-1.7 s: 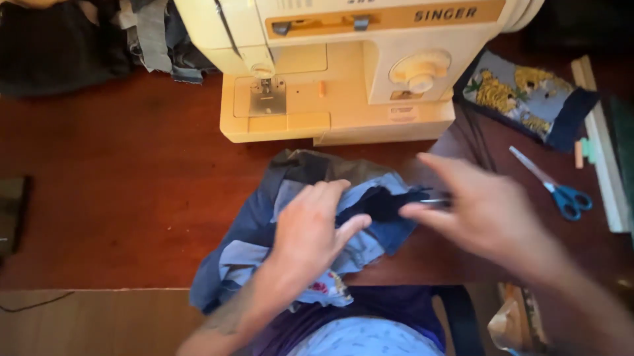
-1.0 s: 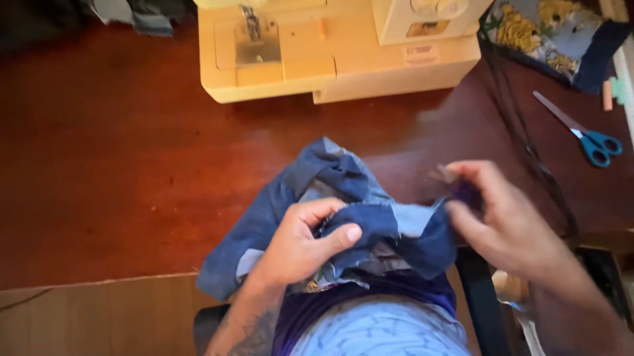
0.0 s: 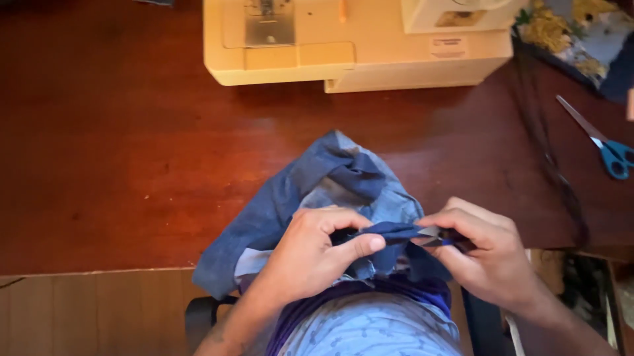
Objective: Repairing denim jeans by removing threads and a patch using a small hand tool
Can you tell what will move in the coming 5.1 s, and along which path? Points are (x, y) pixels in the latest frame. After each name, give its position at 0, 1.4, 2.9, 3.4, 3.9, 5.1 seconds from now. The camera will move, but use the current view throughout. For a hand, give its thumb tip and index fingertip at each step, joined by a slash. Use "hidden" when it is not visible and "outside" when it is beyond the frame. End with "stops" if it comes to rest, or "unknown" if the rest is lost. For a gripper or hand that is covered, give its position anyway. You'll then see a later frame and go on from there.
patchwork denim jeans: (327, 200) (313, 203) (304, 206) (305, 204) (333, 199) (345, 197)
purple thread snips: (444, 236) (385, 234) (374, 237) (400, 240) hidden (433, 173)
left hand: (382, 242)/(379, 237) (367, 253)/(369, 243) (367, 254)/(371, 239) (362, 250)/(369, 230) (366, 213)/(364, 219) (373, 182)/(369, 188)
right hand: (419, 240)/(415, 231) (404, 246)/(389, 228) (398, 246)/(379, 230) (398, 257)/(398, 227) (410, 235)/(398, 216) (431, 166)/(415, 177)

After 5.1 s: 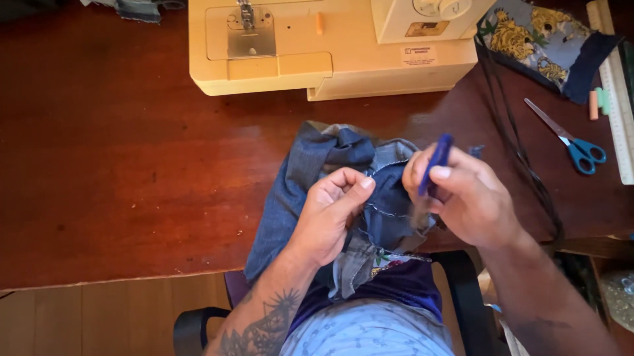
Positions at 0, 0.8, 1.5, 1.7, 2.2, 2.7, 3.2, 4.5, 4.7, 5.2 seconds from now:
patchwork denim jeans: (342, 198) (363, 194) (367, 196) stops
purple thread snips: (432, 176) (403, 151) (415, 148) (414, 148) (410, 139) (401, 137) (400, 138) stops
left hand: (370, 183)/(366, 188) (367, 159)/(365, 175) (367, 165)/(369, 172) (367, 168)/(370, 174) (370, 167)/(374, 174) (372, 169)/(375, 177) stops
right hand: (431, 169)/(413, 180) (411, 159)/(391, 139) (423, 141)/(399, 150) (416, 146)/(396, 157) (411, 135)/(388, 152) (404, 124)/(387, 151) (400, 122)/(386, 152) (405, 121)/(389, 152) (402, 121)/(385, 152) (401, 123)/(386, 156)

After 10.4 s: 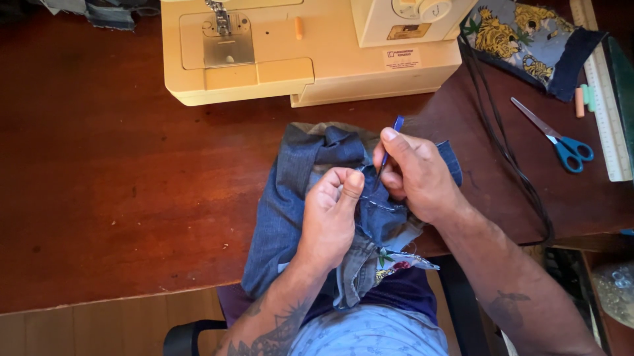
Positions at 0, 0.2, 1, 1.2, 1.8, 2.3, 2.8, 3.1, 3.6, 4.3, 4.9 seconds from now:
purple thread snips: (387, 152) (387, 152) (441, 189) (427, 200) (452, 183) (429, 247) (425, 232) (423, 236) (419, 228) (418, 226) (414, 225)
left hand: (357, 172)/(363, 181) (357, 172)/(364, 181) (358, 207)/(353, 205) (360, 208)/(360, 211) (354, 202)/(354, 206) (363, 211)/(358, 207) (367, 221)/(364, 217) (371, 225)/(366, 220) (374, 227)/(368, 219) (374, 226)/(370, 219) (375, 229)/(373, 223)
right hand: (387, 129)/(374, 161) (388, 130)/(375, 162) (403, 172)/(392, 172) (386, 220)/(400, 220) (448, 198)/(458, 156) (410, 246)/(418, 228) (419, 251)/(423, 216) (414, 248)/(421, 221) (412, 241)/(417, 219) (414, 238)/(418, 219) (413, 237)/(414, 216)

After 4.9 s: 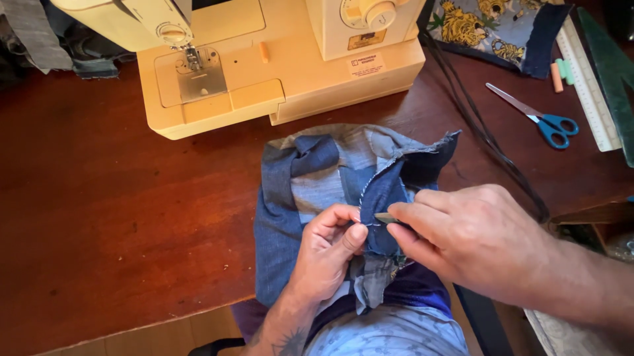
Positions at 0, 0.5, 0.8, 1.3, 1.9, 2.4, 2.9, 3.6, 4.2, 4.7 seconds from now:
patchwork denim jeans: (349, 202) (346, 199) (347, 196) (345, 198) (342, 199) (343, 198) (343, 197) (335, 203) (319, 264) (280, 242)
purple thread snips: (393, 221) (393, 211) (400, 210) (404, 206) (405, 243) (399, 242) (425, 230) (431, 183) (440, 191) (433, 199)
left hand: (362, 229)/(362, 223) (363, 218)/(363, 217) (360, 217)/(363, 220) (350, 218)/(350, 217) (359, 213)/(357, 216) (359, 212)/(357, 215) (358, 211)/(357, 213) (345, 222)/(345, 224) (375, 236)/(358, 222) (196, 255)/(253, 222)
right hand: (394, 233)/(392, 212) (379, 227)/(383, 217) (384, 222)/(388, 218) (379, 221)/(387, 219) (405, 257)/(402, 223) (399, 252)/(398, 229) (417, 234)/(410, 213) (374, 223)/(416, 216) (378, 234)/(428, 222) (364, 240)/(410, 229)

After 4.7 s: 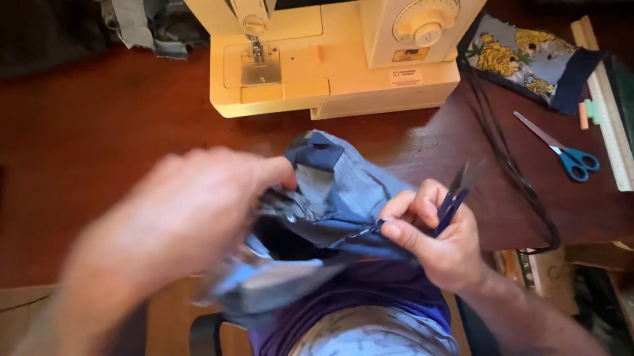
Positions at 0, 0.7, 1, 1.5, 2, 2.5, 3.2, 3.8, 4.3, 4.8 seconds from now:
patchwork denim jeans: (312, 218) (294, 206) (293, 208) (296, 207) stops
purple thread snips: (454, 201) (409, 216) (398, 213) (409, 208) (423, 200) (403, 228) (378, 262) (380, 245) stops
left hand: (241, 214)/(291, 198) (345, 241)/(340, 234) (352, 251)/(342, 239) (358, 250)/(347, 240) (355, 246)/(347, 242) (362, 240)/(352, 234) (360, 241)/(349, 237) (360, 239)/(352, 234) (364, 241)/(355, 237) (358, 238)/(351, 234)
right hand: (386, 229)/(429, 225) (366, 244)/(396, 240) (351, 255)/(390, 237) (363, 243)/(399, 234) (370, 234)/(408, 224) (417, 264)/(399, 251) (386, 272)/(389, 292) (390, 251)/(393, 286) (385, 245)/(405, 284) (387, 248)/(403, 286)

